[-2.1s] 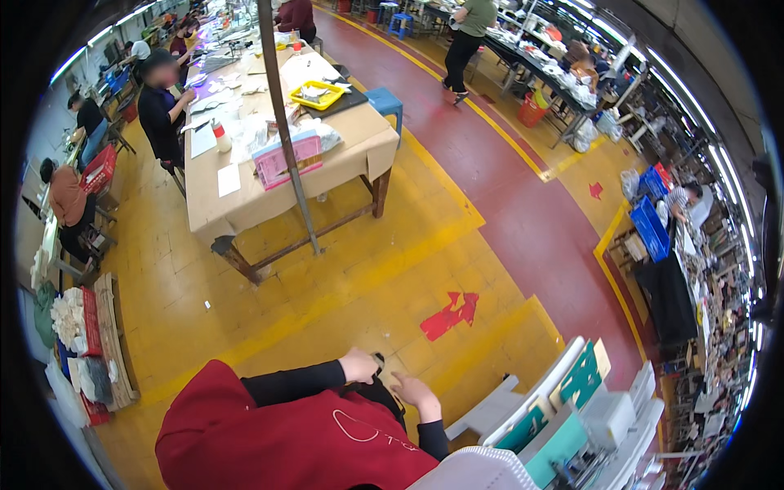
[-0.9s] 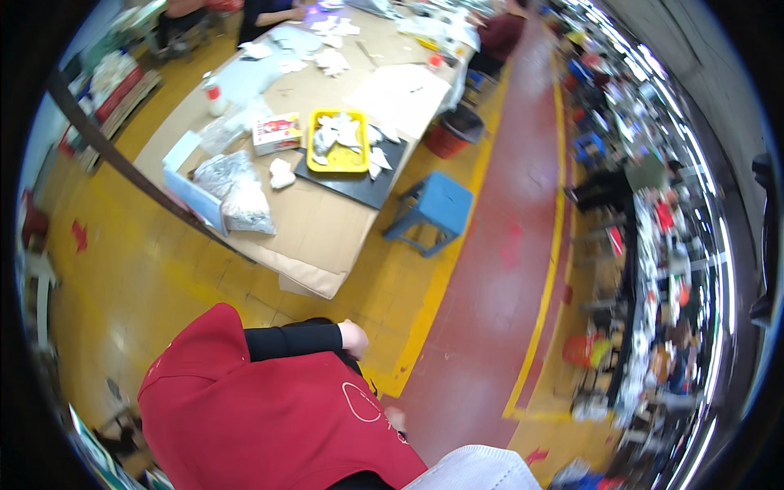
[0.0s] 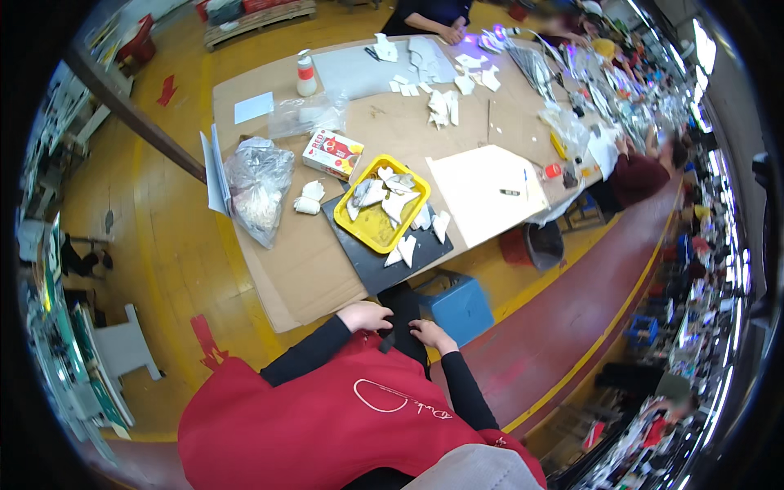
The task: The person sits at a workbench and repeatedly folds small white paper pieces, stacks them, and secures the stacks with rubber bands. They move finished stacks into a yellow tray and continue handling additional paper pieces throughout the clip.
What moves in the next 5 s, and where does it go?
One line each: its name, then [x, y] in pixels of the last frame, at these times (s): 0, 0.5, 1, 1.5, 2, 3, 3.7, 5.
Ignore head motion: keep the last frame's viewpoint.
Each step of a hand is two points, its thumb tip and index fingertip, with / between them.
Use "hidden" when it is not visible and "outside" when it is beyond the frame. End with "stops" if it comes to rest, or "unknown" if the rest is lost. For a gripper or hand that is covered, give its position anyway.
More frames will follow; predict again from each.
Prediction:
stack of white cut pieces: [441, 225] [441, 225] [441, 225] [441, 225] [432, 223] [452, 219] [449, 216] [457, 216]
left hand: [389, 327]/[389, 315] [418, 270]/[415, 276] [463, 272]/[451, 276] [459, 256]/[450, 266] [444, 251]/[441, 249] [444, 265]/[448, 266] [435, 268]/[427, 257] [431, 215]/[425, 210]
right hand: [411, 331]/[410, 322] [440, 201]/[437, 204] [430, 209]/[430, 214] [427, 204]/[418, 200] [433, 226]/[421, 209] [454, 217]/[440, 204] [451, 216]/[437, 208] [452, 212]/[453, 210]

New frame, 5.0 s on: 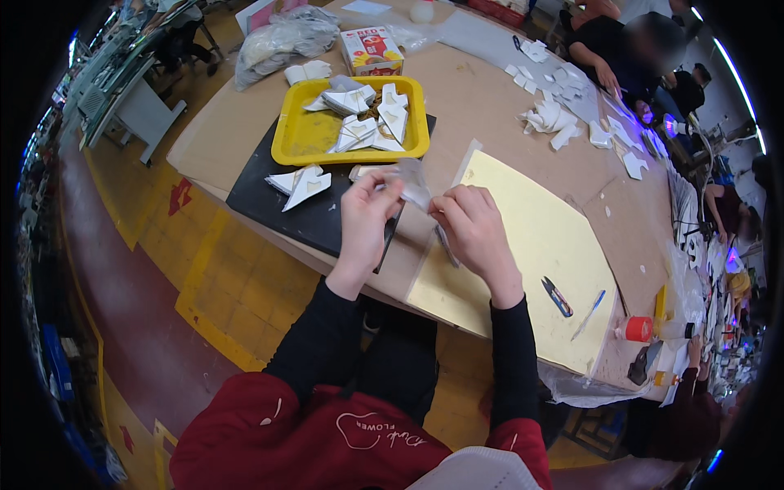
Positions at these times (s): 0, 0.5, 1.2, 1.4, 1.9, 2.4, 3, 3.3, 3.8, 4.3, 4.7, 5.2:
stack of white cut pieces: [446, 240] [458, 236] [458, 221] [456, 240] [455, 233] stops
thin stack of white cut pieces: [412, 184] [424, 188] [433, 237] [428, 239] [509, 249] stops
stack of grey-white cut pieces: [366, 173] [366, 173] [366, 173] [366, 173] [384, 176] [393, 253] [399, 293] [415, 279] [475, 298] [517, 300] stops
stack of white cut pieces: hidden hidden hidden hidden hidden hidden hidden [377, 266] [387, 267] [367, 234] stops
thin stack of white cut pieces: [307, 186] [307, 186] [307, 186] [307, 186] [307, 186] [307, 186] [307, 186] [307, 186] [307, 186] [307, 186] [307, 186] [348, 233]
tan rubber band: hidden [478, 214] [466, 189] [466, 198] stops
tan rubber band: hidden hidden hidden hidden hidden hidden hidden [398, 262] [408, 277] [403, 278] [408, 273] [411, 264]
left hand: [396, 181]/[398, 171] [406, 190]/[410, 182] [419, 226]/[421, 222] [416, 228]/[417, 223] [376, 184]/[370, 166] [381, 264]/[390, 249] [388, 302]/[396, 280] [366, 266]/[381, 254] [372, 268]/[377, 247] [353, 244]/[352, 237] [332, 220]/[321, 214] [342, 254]/[345, 255]
right hand: [437, 217]/[438, 207] [503, 215]/[497, 210] [472, 197]/[468, 183] [468, 215]/[464, 210] [512, 225]/[513, 216] [411, 275]/[427, 234] [409, 296]/[414, 279] [438, 292]/[441, 280] [494, 309]/[496, 291] [525, 307]/[539, 294] [411, 282]/[416, 277] [427, 281]/[435, 268]

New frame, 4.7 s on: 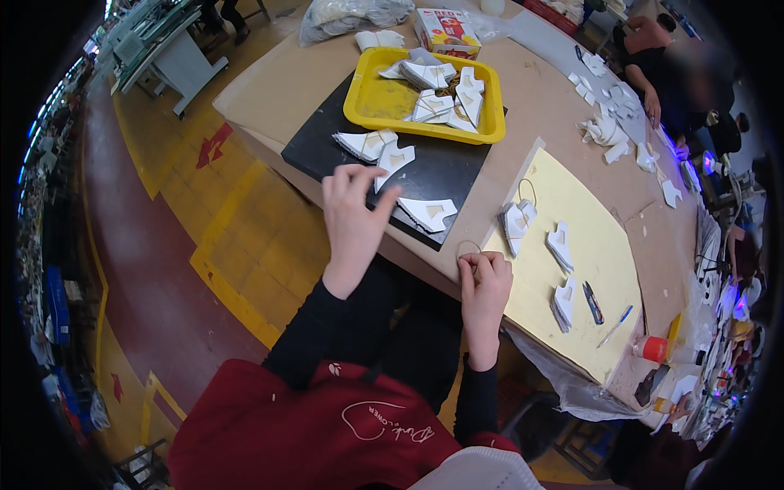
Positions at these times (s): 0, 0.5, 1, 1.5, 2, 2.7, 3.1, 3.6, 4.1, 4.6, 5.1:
thin stack of white cut pieces: [393, 162] [430, 204] [569, 296] [571, 294] hidden hidden hidden hidden hidden hidden hidden
bundle of white cut pieces: [364, 143] [364, 143] [364, 143] [365, 148] [421, 271] [385, 225] [417, 256] [445, 268] [431, 206] hidden hidden
tan rubber band: [468, 254] [487, 243] stops
tan rubber band: hidden hidden hidden hidden [427, 272] [405, 279] [418, 275] [431, 271] [363, 160] [461, 209] [480, 233]
left hand: [395, 189]/[384, 181] [405, 225]/[406, 226] [373, 188]/[374, 181] [357, 155]/[350, 145] [419, 281]/[415, 269] [373, 236]/[374, 228] [405, 260]/[405, 252] [404, 270]/[408, 261] [346, 165]/[345, 160] [448, 177]/[452, 156] [423, 102]/[414, 85]
right hand: [461, 264]/[467, 260] [481, 266]/[490, 254] [573, 301]/[587, 282] [558, 297]/[572, 283] [442, 273]/[450, 261] [443, 307]/[445, 309] [421, 294]/[441, 274] [455, 265]/[462, 248] [442, 204]/[457, 190] [474, 220]/[474, 207] [493, 249]/[494, 240]

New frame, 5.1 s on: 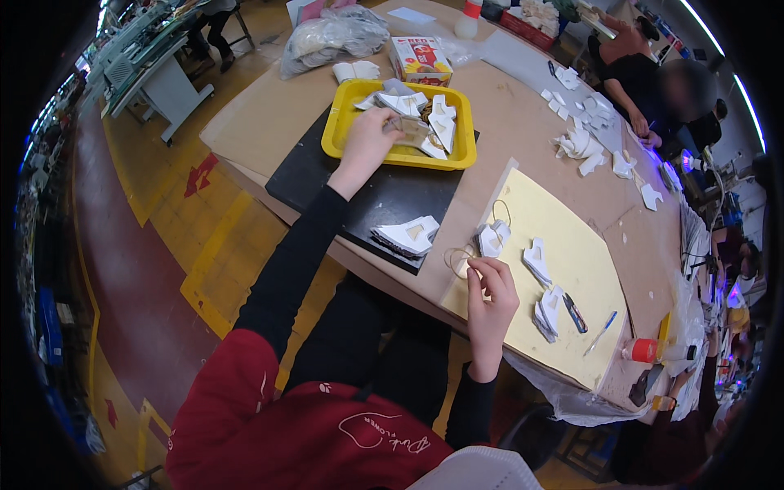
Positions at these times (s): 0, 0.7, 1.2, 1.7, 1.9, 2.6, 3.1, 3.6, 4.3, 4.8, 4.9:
bundle of white cut pieces: [408, 130] [431, 260] [425, 298] [422, 272] [415, 275] [443, 300] [457, 308] [428, 274] [405, 270] [428, 284] [429, 283]
tan rubber band: hidden hidden hidden [425, 282] [412, 282] hidden hidden hidden [485, 264] [468, 265] [469, 269]
left hand: [401, 132]/[392, 116] [407, 280]/[414, 250] [408, 315]/[414, 292] [399, 284]/[398, 258] [392, 284]/[394, 264] [417, 315]/[423, 294] [432, 326]/[439, 305] [405, 293]/[408, 271] [387, 284]/[391, 273] [414, 298]/[409, 277] [413, 297]/[408, 276]
right hand: [472, 271]/[472, 261] [424, 278]/[435, 267] [420, 309]/[428, 308] [433, 282]/[445, 287] [423, 292]/[435, 294] [420, 315]/[427, 311] [436, 319]/[443, 317] [465, 296]/[467, 299] [480, 277]/[488, 265] [469, 284]/[470, 264] [471, 285]/[474, 265]

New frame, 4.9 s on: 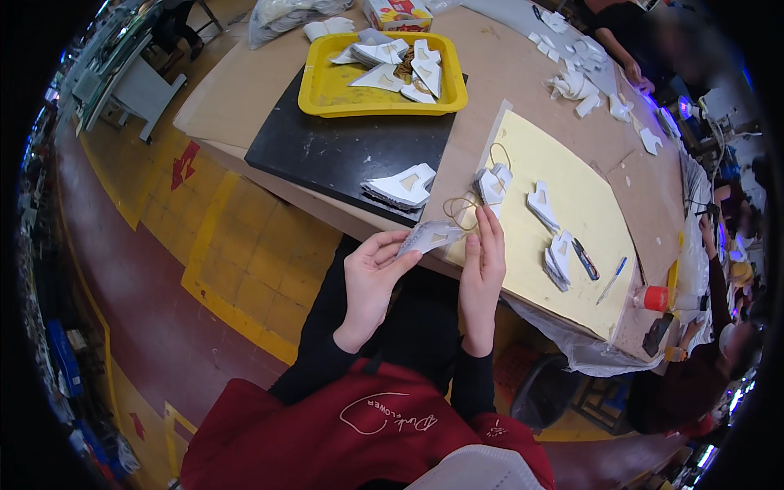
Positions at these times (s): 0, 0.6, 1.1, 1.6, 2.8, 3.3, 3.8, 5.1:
stack of grey-white cut pieces: [557, 260] [557, 260] [559, 252] [531, 260] [505, 264] [529, 265] [499, 256] [533, 273]
bundle of white cut pieces: [431, 238] [427, 236] [563, 263] hidden hidden hidden hidden hidden
tan rubber band: [472, 218] [499, 232] [499, 226] stops
left hand: [415, 254]/[407, 232] [409, 252]/[402, 235] [463, 291]/[470, 273] [485, 282]/[491, 267] [494, 274]/[512, 233] [496, 271]/[512, 235] [498, 272]/[512, 236] [500, 288]/[519, 262]
right hand: [476, 235]/[477, 213] [507, 245]/[514, 228] [569, 257]/[567, 245] [531, 271]/[552, 246] [508, 278]/[527, 247] [527, 276]/[540, 255] [503, 267]/[522, 243] [527, 277]/[539, 260]

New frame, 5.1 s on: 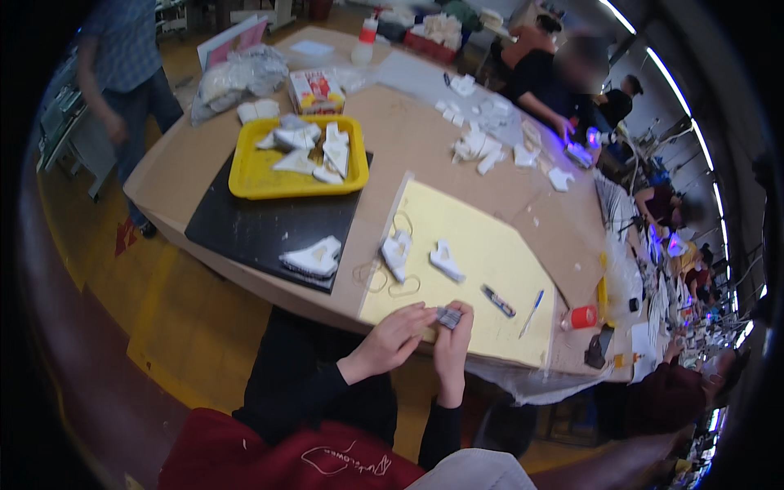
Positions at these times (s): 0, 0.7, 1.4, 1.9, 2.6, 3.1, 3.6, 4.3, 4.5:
stack of grey-white cut pieces: [447, 317] [387, 323] [385, 328] [387, 332] [382, 331] [417, 324] [480, 305] [472, 310] [472, 310]
left hand: [418, 336]/[429, 309] [359, 337]/[367, 325] [357, 341]/[363, 326] [360, 346]/[362, 331] [367, 348]/[363, 330] [369, 341]/[364, 314] [316, 252]/[306, 224] [317, 256]/[319, 231] [305, 249]/[303, 224]
right hand: [442, 322]/[451, 305] [399, 320]/[393, 299] [402, 323]/[385, 306] [406, 329]/[388, 310] [401, 330]/[390, 310] [427, 324]/[437, 303] [476, 307]/[480, 287] [417, 306]/[423, 291] [399, 299]/[406, 295]

